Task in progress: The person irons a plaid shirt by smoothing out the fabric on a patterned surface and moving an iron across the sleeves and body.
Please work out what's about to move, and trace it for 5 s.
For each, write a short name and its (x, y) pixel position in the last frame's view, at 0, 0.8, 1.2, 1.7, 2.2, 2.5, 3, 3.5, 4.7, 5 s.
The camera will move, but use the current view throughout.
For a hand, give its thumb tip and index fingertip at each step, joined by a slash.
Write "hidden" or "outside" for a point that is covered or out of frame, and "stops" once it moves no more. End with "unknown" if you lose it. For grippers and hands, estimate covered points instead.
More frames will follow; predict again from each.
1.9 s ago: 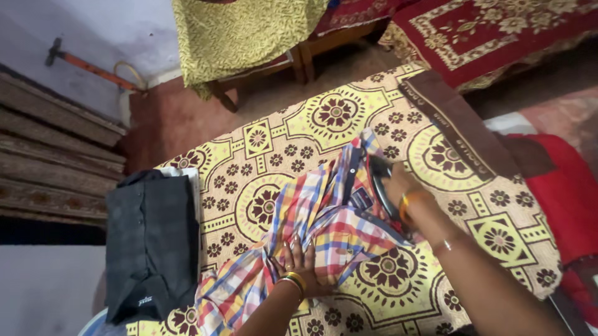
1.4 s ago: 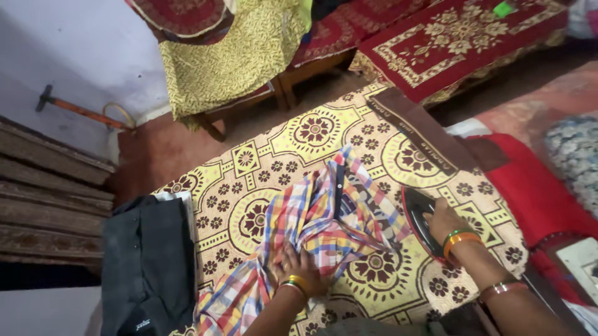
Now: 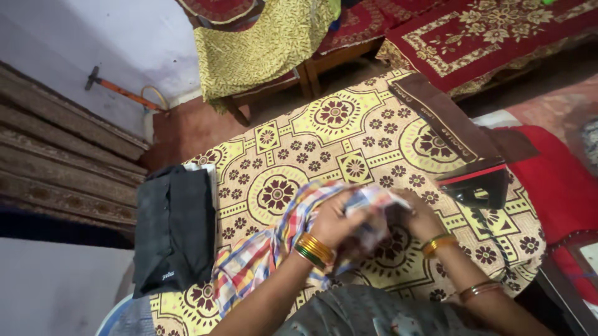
multicolored plaid shirt: (301, 224) (318, 223) (315, 232) (272, 189) (303, 204) (303, 209) (301, 207) (302, 212) stops
black and red electric iron: (478, 185) (478, 185) (478, 185) (478, 185) (478, 185) (478, 185) (478, 185) (470, 159) (372, 172) (379, 183)
left hand: (367, 213)/(365, 204) (288, 174)/(289, 170) (266, 182)/(269, 184) (248, 97)/(245, 92) (356, 247)/(366, 228) (362, 239)/(370, 227) (348, 243)/(352, 219) (355, 246)/(357, 227) stops
right hand: (394, 208)/(391, 189) (405, 214)/(401, 208) (387, 232)/(388, 220) (334, 213)/(328, 205) (393, 255)/(399, 233) (385, 260)/(384, 234) (450, 258)/(465, 242) (478, 189)/(499, 178) (374, 165)/(388, 161) (369, 169)/(381, 166)

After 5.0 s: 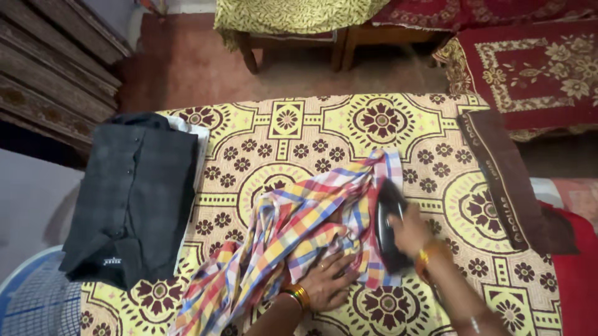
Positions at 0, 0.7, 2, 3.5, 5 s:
multicolored plaid shirt: (294, 229) (300, 235) (295, 231) (292, 216) (288, 237)
black and red electric iron: (392, 224) (386, 268) (398, 196) (393, 266) (394, 255)
left hand: (344, 293)/(356, 273) (344, 293)/(350, 270) (344, 295)/(351, 271) (336, 275)/(342, 255) (374, 211)/(368, 192)
right hand: (385, 203)/(399, 201) (388, 260)/(404, 248) (399, 187)/(415, 186) (397, 263)/(416, 253) (388, 250)/(410, 244)

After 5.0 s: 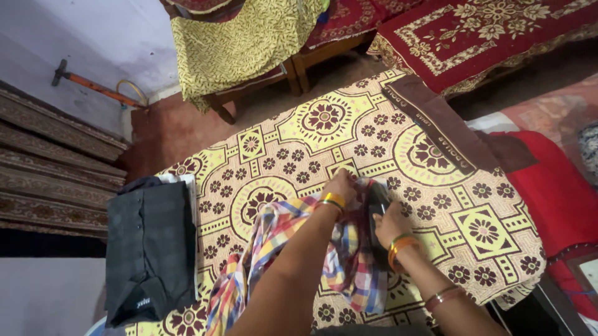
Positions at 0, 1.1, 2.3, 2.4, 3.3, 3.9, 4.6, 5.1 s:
multicolored plaid shirt: (290, 233) (287, 243) (292, 240) (290, 240) (324, 235) (323, 244) (318, 254) (315, 265)
black and red electric iron: (379, 217) (370, 219) (467, 219) (466, 213) (461, 274) stops
left hand: (355, 188)/(345, 174) (347, 288)/(348, 260) (365, 290)/(367, 274) (360, 266)/(355, 250) (247, 186)/(253, 193) (258, 199)/(257, 190) (259, 213)/(255, 208) (299, 206)/(314, 203)
right hand: (377, 216)/(394, 205) (380, 200)/(397, 193) (465, 217)/(482, 203) (464, 215)/(481, 203) (432, 235)/(427, 224) (413, 208)/(417, 191) (415, 208)/(416, 192) (372, 211)/(377, 189)

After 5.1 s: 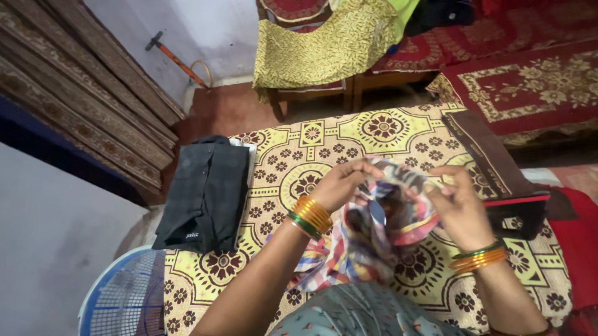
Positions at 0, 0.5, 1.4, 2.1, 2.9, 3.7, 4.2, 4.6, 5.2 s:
multicolored plaid shirt: (369, 229) (375, 224) (369, 242) (376, 227) (382, 232) (391, 224) (381, 234) (378, 242) (378, 242)
left hand: (368, 173)/(379, 175) (374, 190)/(373, 180) (404, 197)/(399, 202) (393, 175)/(399, 179) (410, 191)/(409, 194) (374, 266)/(362, 255) (392, 186)/(398, 187) (386, 229)/(391, 206) (400, 207)/(397, 208)
right hand: (429, 191)/(435, 175) (440, 215)/(431, 185) (429, 206)/(420, 191) (458, 200)/(446, 188) (409, 226)/(414, 212) (424, 209)/(421, 212) (424, 207)/(422, 197) (410, 222)/(413, 201) (411, 221)/(409, 213)

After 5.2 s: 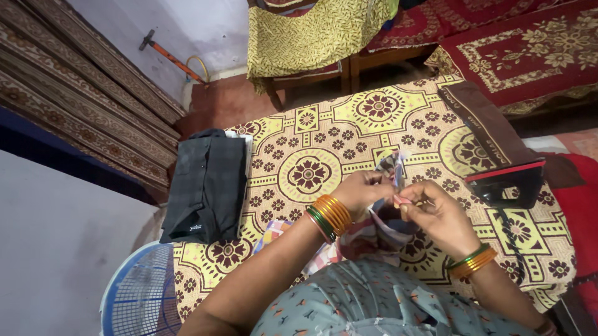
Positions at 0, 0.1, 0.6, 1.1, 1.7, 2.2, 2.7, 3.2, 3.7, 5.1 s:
left hand: (395, 192)/(392, 194) (394, 189)/(391, 190) (393, 191)/(397, 193) (399, 195)/(398, 193) (395, 191)/(394, 191) (393, 174)/(381, 181) (365, 220)/(371, 206) (404, 183)/(411, 175) (401, 185)/(416, 179) (402, 206)/(393, 199)
right hand: (406, 206)/(404, 198) (402, 207)/(403, 195) (407, 202)/(407, 198) (408, 202)/(407, 198) (404, 204)/(410, 197) (403, 210)/(401, 207) (406, 211)/(401, 205) (394, 215)/(392, 208) (393, 217)/(387, 211) (417, 205)/(412, 198)

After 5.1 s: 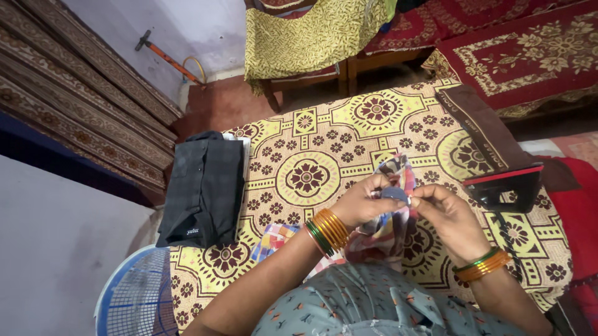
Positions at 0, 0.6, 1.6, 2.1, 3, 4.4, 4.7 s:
left hand: (401, 205)/(393, 197) (400, 200)/(394, 194) (398, 203)/(402, 200) (399, 204)/(404, 205) (401, 201)/(404, 205) (394, 204)/(396, 209) (396, 203)/(396, 211)
right hand: (417, 203)/(411, 197) (410, 206)/(410, 197) (412, 205)/(411, 200) (413, 209)/(413, 202) (409, 208)/(415, 199) (404, 211)/(408, 207) (406, 213)/(406, 207)

